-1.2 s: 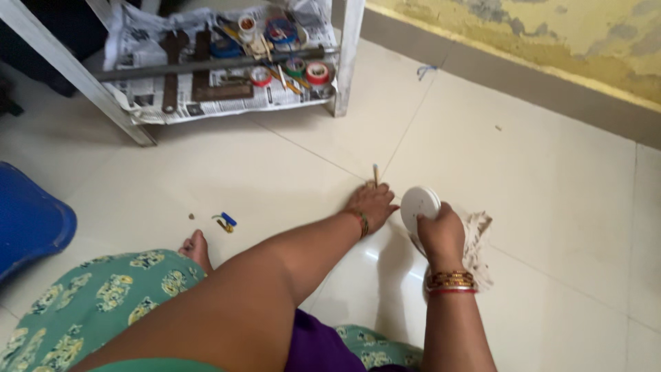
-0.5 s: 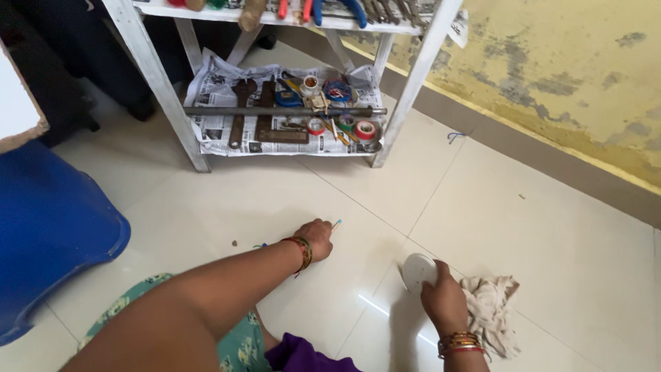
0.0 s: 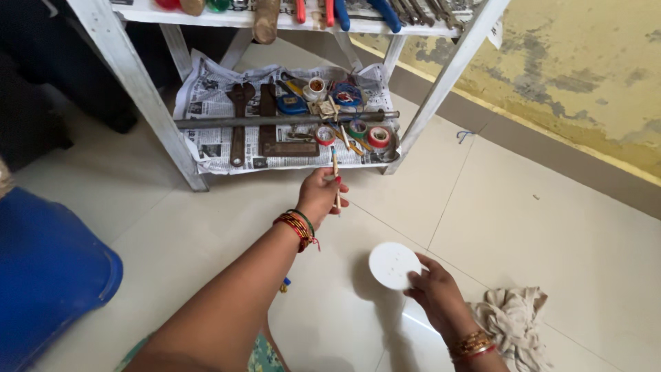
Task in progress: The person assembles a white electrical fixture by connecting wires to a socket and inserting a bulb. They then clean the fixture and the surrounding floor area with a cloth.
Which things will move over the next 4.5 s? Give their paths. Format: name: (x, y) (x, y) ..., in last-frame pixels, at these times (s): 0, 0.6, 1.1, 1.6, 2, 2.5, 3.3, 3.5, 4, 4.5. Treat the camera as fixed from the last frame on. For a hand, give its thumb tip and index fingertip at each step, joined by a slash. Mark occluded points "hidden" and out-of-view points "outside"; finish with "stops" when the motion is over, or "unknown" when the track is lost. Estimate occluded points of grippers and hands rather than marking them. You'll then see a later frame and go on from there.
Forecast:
white round plastic disc: (395, 266) (353, 98) (341, 91) (341, 91) (341, 91) (341, 91) hidden hidden hidden hidden
thin wooden stick with blue tip: (336, 179) (329, 164) (330, 167) (358, 152) (372, 99) hidden hidden hidden hidden hidden
beige cleaning cloth: (511, 325) (511, 325) (511, 325) (511, 325) (511, 325) (504, 309) outside outside outside outside
left hand: (340, 180)/(338, 173) (327, 180)/(327, 161) (332, 183)/(328, 174) (339, 181)/(342, 177) (338, 194)/(340, 188) (397, 249)/(397, 242) outside/(553, 318) outside/(555, 322) outside/(554, 323) (563, 371)/(553, 325)
right hand: (411, 271)/(411, 256) (369, 104)/(366, 102) (337, 191)/(336, 183) (356, 177)/(358, 177) (364, 164)/(368, 153) (503, 321)/(509, 302) (610, 365)/outside outside outside (622, 364)/outside

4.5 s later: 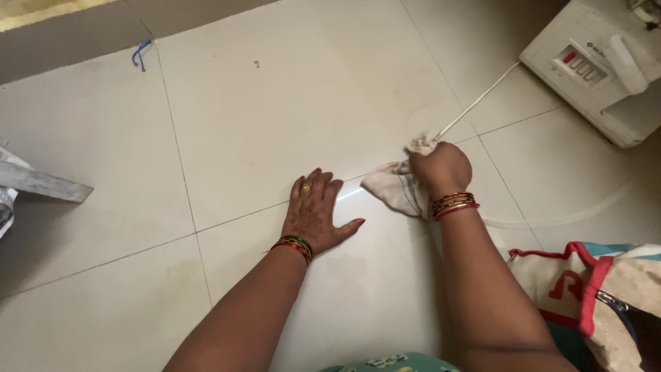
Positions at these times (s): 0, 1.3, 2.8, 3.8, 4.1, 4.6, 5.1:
beige cleaning cloth: (405, 181) (559, 130) (576, 147) (587, 164) (604, 170) (587, 162) (561, 98)
white mixer grinder base: (601, 67) (571, 79) (561, 79) (568, 104) (572, 103) (552, 97) (523, 107)
white power cord with plug: (454, 121) (350, 184) (331, 200) (305, 190) (304, 187) (294, 185) (296, 191)
left hand: (360, 222)/(337, 181) (350, 217)/(351, 187) (339, 199)/(332, 185) (306, 188)/(304, 169) (304, 188)/(307, 166) (292, 187)/(290, 163) (296, 190)/(297, 167)
right hand: (411, 154)/(432, 159) (571, 75)/(617, 71) (567, 133)/(591, 132) (583, 102)/(600, 103) (584, 113)/(599, 116) (570, 83)/(581, 87) (550, 64)/(558, 71)

